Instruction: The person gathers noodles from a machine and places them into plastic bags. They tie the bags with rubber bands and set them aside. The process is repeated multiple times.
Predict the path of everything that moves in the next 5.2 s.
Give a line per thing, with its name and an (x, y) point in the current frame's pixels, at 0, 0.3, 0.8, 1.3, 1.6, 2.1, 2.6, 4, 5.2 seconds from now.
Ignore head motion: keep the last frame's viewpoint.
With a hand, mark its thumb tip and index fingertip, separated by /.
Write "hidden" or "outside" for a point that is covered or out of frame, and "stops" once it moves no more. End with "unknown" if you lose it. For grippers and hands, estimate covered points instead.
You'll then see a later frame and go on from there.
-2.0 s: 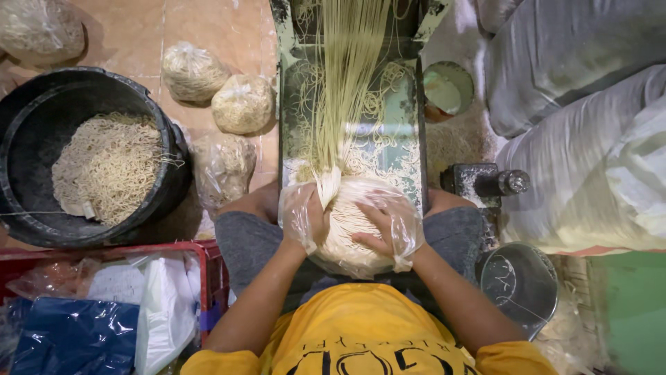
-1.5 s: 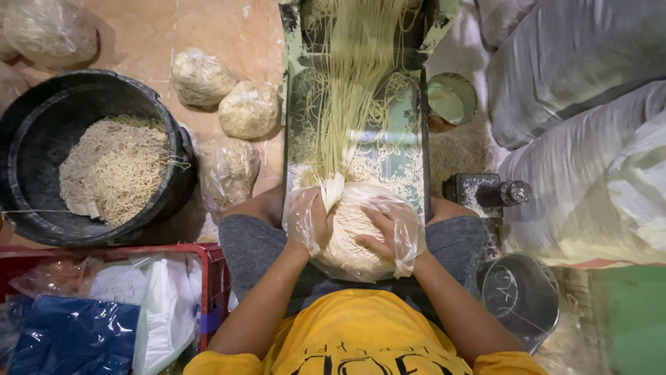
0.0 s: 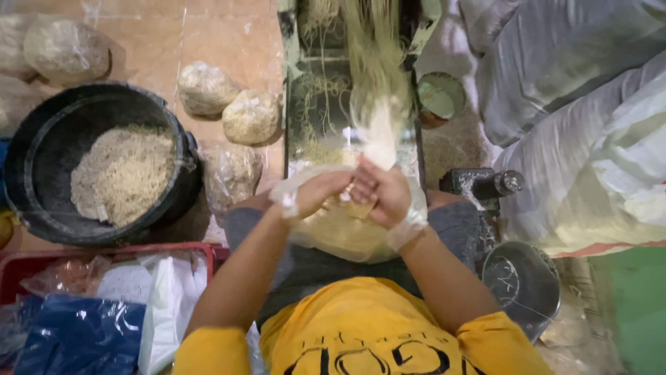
clear plastic bag of noodles: (349, 221) (349, 230) (369, 231) (375, 238) (374, 227) (367, 240) (368, 236) (373, 233) (350, 239)
bunch of long noodle strands: (379, 130) (364, 154) (352, 179) (361, 192) (362, 174) (351, 180) (346, 169) (358, 195) (388, 198)
left hand: (346, 183)/(355, 188) (324, 107)/(370, 111) (342, 205)/(338, 210) (351, 205)/(344, 195) (343, 200)/(335, 192) (350, 215)/(344, 205) (348, 197)/(346, 192) (327, 134)/(335, 148) (374, 254)/(376, 255)
right hand: (367, 161)/(369, 165) (368, 218)/(366, 217) (417, 250)/(409, 229) (390, 212)/(377, 202) (385, 215)/(378, 201) (356, 255)/(358, 218) (360, 241)/(357, 219) (424, 249)/(415, 224) (420, 159)/(381, 162)

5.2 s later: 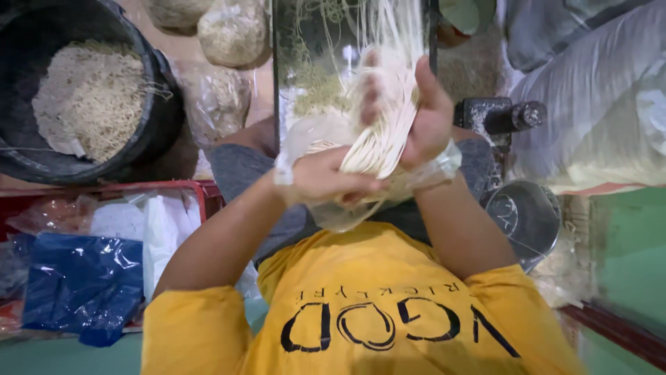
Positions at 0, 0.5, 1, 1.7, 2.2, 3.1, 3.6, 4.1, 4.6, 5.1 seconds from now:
clear plastic bag of noodles: (343, 172) (343, 157) (348, 174) (370, 165) (363, 160) (367, 164) (367, 171) (384, 167) (582, 214) (569, 266)
bunch of long noodle strands: (387, 120) (364, 72) (348, 103) (343, 164) (363, 165) hidden hidden hidden hidden hidden
left hand: (372, 187)/(375, 187) (336, 130)/(341, 104) (347, 6)/(349, 31) unknown
right hand: (430, 64)/(379, 71) (362, 80)/(351, 79) (334, 132)/(336, 112) (344, 159)/(343, 157) (408, 213)/(396, 198) (403, 177)/(389, 163) (469, 238)/(443, 231) (479, 187)/(469, 189) outside unknown

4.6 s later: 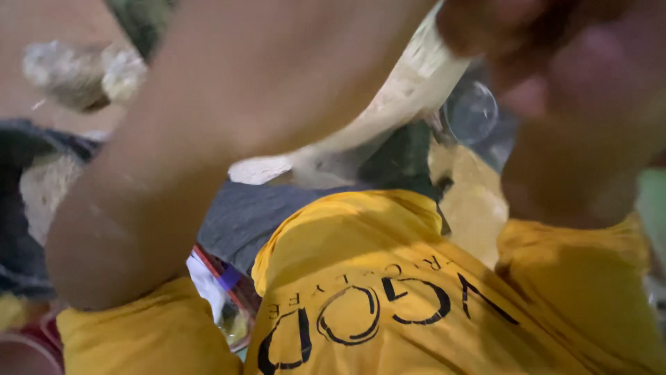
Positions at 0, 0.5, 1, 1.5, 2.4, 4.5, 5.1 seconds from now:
clear plastic bag of noodles: (401, 99) (495, 138) (541, 157) (517, 160) (523, 149) (291, 110) (195, 138)

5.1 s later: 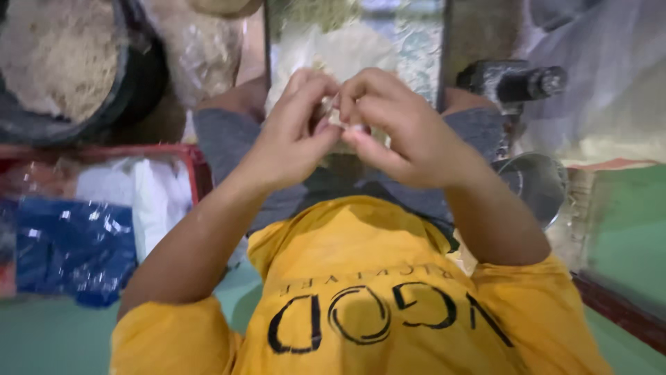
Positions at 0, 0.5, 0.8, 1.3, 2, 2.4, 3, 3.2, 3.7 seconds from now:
clear plastic bag of noodles: (338, 73) (320, 94) (320, 86) (322, 89) (328, 89) (317, 83) (322, 87) (315, 85) (310, 87)
left hand: (340, 123)/(342, 105) (327, 131)/(323, 121) (324, 116)/(328, 127) (329, 115)/(332, 127) (279, 115)/(278, 110) (325, 123)/(328, 98) (313, 105)/(309, 101) (313, 104)/(319, 108) (295, 121)/(265, 98)
right hand: (353, 131)/(355, 123) (317, 88)/(326, 89) (335, 132)/(328, 110) (329, 138)/(331, 130) (390, 74)/(402, 90) (334, 124)/(301, 114) (322, 97)/(302, 80) (319, 108)/(309, 92) (335, 65)/(339, 53)

